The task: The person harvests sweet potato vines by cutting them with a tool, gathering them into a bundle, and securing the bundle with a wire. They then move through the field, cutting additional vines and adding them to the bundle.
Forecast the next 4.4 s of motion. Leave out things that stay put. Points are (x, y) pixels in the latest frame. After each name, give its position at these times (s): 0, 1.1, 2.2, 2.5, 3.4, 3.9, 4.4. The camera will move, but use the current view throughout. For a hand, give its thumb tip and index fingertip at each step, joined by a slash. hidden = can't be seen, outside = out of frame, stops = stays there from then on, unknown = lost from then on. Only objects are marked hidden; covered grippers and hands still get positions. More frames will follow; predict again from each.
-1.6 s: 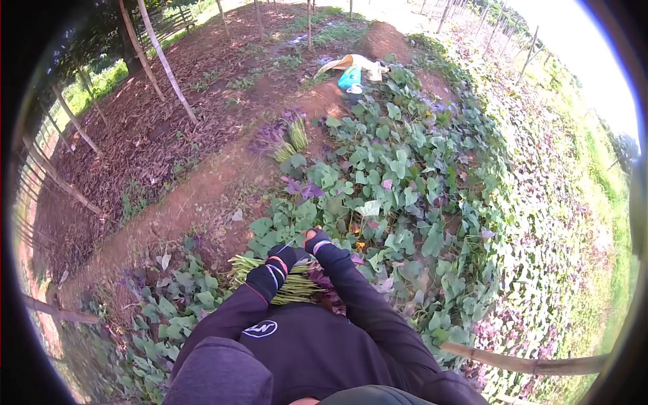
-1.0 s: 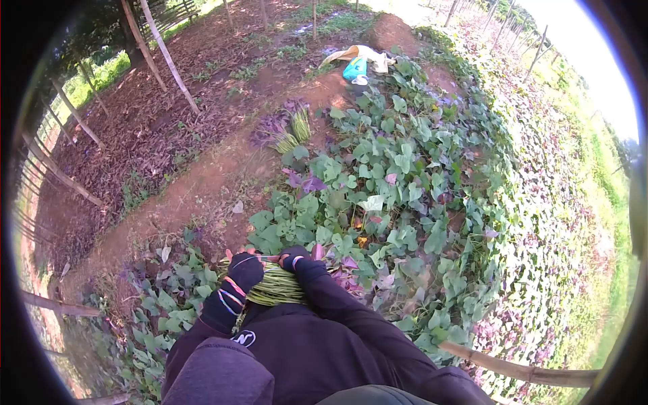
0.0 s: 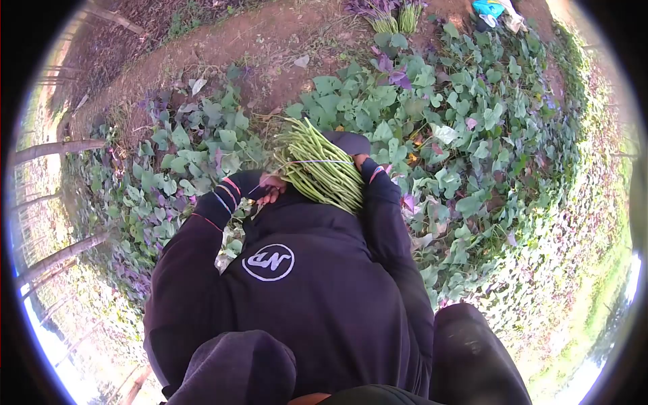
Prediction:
large bundle of sweet potato vines: (329, 174) (344, 163) (328, 157) (340, 170) (334, 168) (324, 173) (324, 175)
knife with black and yellow handle: hidden hidden hidden hidden hidden (266, 134) (244, 158)
left hand: (280, 183)/(281, 192) (332, 169)/(337, 158) (313, 123)/(317, 116) (319, 124)/(317, 121) (265, 198)/(269, 190) (266, 155)/(259, 141) (243, 175)/(244, 172)
right hand: (346, 157)/(346, 156) (362, 155)/(360, 139) (331, 133)/(334, 127) (313, 155)/(316, 121) (314, 158)/(328, 134) (302, 164)/(324, 132) (305, 163)/(329, 133)

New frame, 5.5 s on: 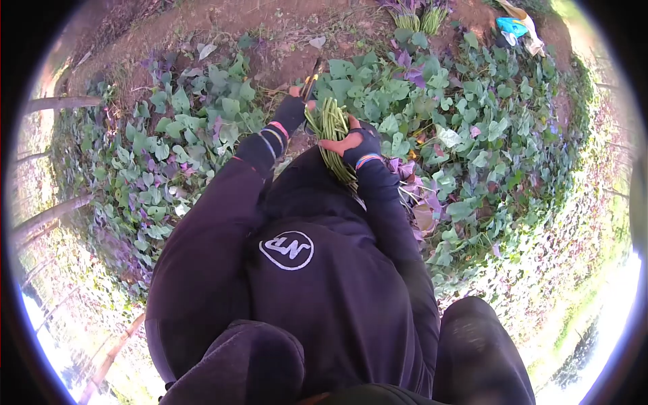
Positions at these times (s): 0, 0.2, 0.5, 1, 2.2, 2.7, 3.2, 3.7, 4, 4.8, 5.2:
large bundle of sweet potato vines: (341, 162) (337, 163) (335, 163) (338, 158) (339, 163) (351, 153) outside outside outside hidden hidden
knife with black and yellow handle: (313, 79) (303, 96) (243, 133) (307, 95) (304, 123) (247, 142) (223, 118) (217, 76) (205, 112) (317, 214) (283, 230)
left hand: (312, 99)/(306, 92) (292, 115)/(285, 106) (244, 139)/(234, 138) (304, 109)/(302, 115) (293, 132)/(280, 131) (245, 145)/(232, 156) (223, 119)/(214, 135) (213, 83)/(208, 97) (208, 114)/(206, 134) (323, 210)/(337, 220) (274, 233)/(266, 244)
right hand: (325, 143)/(357, 115) (323, 143)/(352, 118) (319, 146)/(344, 120) (316, 142)/(353, 109) (324, 149)/(344, 126) (351, 124)/(370, 108) (511, 9)/(495, 4) (494, 96)/(498, 106) (447, 130)/(449, 137) (367, 4)/(373, 6) (315, 15)/(321, 15)

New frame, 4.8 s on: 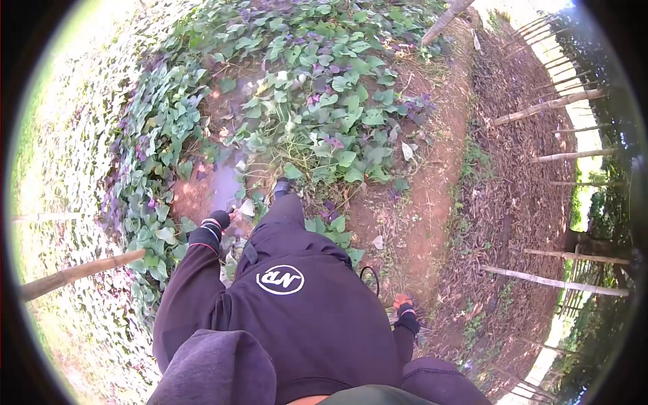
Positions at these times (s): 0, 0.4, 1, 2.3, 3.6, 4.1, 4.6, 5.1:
knife with black and yellow handle: (236, 211) (230, 174) (212, 142) (243, 111) outside (247, 28) (218, 15) (236, 13)
left hand: (238, 217)/(226, 225) (230, 165)/(224, 155) (211, 146)/(209, 147) (245, 117)/(240, 118) outside (249, 26)/(244, 31) (220, 15)/(219, 18) (240, 13)/(238, 14)
right hand: (399, 291)/(396, 296) (398, 252)/(397, 255) (387, 198)/(390, 202) (401, 78)/(405, 81) outside outside outside (259, 8)/(259, 12)

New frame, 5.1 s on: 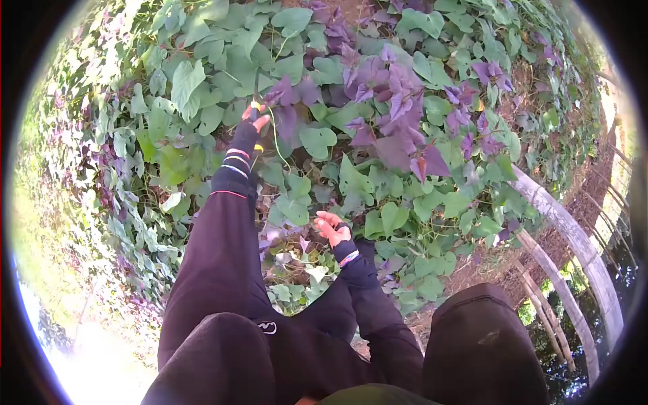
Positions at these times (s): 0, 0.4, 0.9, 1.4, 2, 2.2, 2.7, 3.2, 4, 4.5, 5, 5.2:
knife with black and yellow handle: (255, 104) (333, 220) (304, 173) (302, 198) (419, 226) (439, 163) (409, 259) (394, 188) (375, 174) (389, 225) (318, 151) (325, 164)
small bunch of purple-leaved vine cuttings: (286, 99) (334, 176) (336, 227) (357, 249) (395, 237) (396, 227) (392, 235) (378, 243) (378, 233) (371, 243) (369, 254) (363, 257)
left hand: (267, 118)/(262, 107) (320, 223)/(338, 206) (302, 184)/(294, 181) (305, 208)/(299, 206) (411, 230)/(422, 220) (428, 169)/(437, 160) (400, 256)/(412, 246) (391, 187)/(389, 183) (379, 195)/(374, 184) (384, 238)/(385, 231) (329, 166)/(324, 161) (336, 176)/(332, 168)
right hand: (320, 221)/(318, 212) (347, 184)/(333, 187) (346, 243)/(340, 232) (364, 267)/(358, 257) (434, 223)/(424, 214) (432, 228)/(425, 221) (392, 228)/(386, 227) (379, 242)/(380, 238) (394, 236)/(391, 233) (382, 222)/(376, 217) (377, 235)/(373, 234) (385, 228)/(380, 228)

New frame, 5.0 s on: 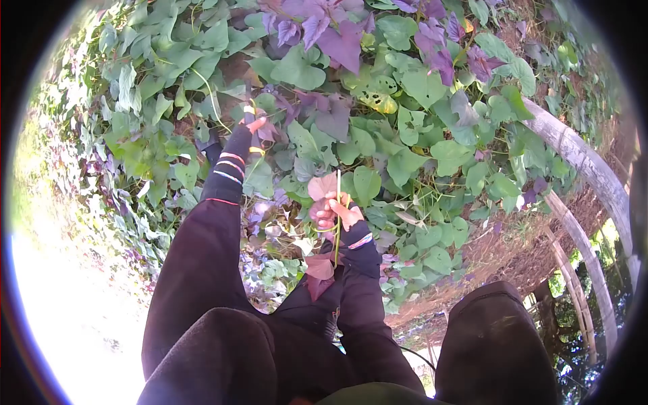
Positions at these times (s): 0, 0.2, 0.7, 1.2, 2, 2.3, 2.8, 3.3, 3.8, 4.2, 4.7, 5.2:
knife with black and yellow handle: (249, 109) (261, 122) (254, 110) (324, 171) (342, 139) (331, 88) (422, 190) (476, 18) (447, 224) (467, 122) (434, 85) (390, 125)
small bunch of purple-leaved vine cuttings: (330, 225) (323, 228) (316, 222) (339, 230) (333, 222) (373, 208) (411, 210) (406, 215) (433, 205) (425, 201) (421, 210) (376, 196)
left hand: (264, 123)/(261, 119) (277, 134)/(273, 125) (273, 126)/(270, 119) (321, 187)/(322, 173) (345, 155)/(343, 145) (341, 113)/(347, 94) (411, 197)/(423, 187) (477, 47)/(477, 31) (432, 219)/(460, 219) (456, 125)/(462, 118) (429, 94)/(425, 85) (386, 150)/(389, 132)
right hand: (332, 199)/(329, 198) (342, 190)/(338, 190) (332, 184)/(326, 186) (341, 224)/(336, 211) (312, 231)/(309, 219) (386, 207)/(381, 201) (432, 208)/(422, 197) (450, 227)/(445, 219) (473, 197)/(454, 191) (455, 197)/(452, 188) (439, 220)/(434, 208) (348, 220)/(342, 212)

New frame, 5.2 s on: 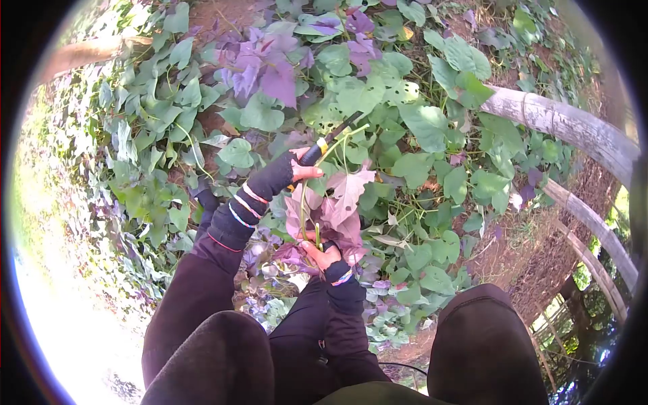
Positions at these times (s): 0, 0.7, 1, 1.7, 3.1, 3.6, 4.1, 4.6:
knife with black and yellow handle: (322, 145) (263, 91) (242, 37) (275, 88) (234, 140) (193, 130) (214, 162) (193, 180)
small bunch of purple-leaved vine cuttings: (324, 215) (288, 204) (304, 199) (315, 178) (256, 195) (253, 205) (262, 209) (309, 218)
left hand: (320, 168)/(325, 152) (274, 113)/(268, 97) (262, 56)/(260, 47) (278, 108)/(278, 96) (240, 157)/(239, 140) (205, 143)/(207, 126) (213, 180)/(213, 167) (191, 188)/(190, 183)
right hand: (303, 242)/(299, 235) (316, 203)/(310, 193) (331, 185)/(328, 178) (344, 151)/(339, 156) (278, 179)/(277, 167) (273, 174)/(267, 178) (255, 198)/(258, 196) (294, 226)/(298, 223)

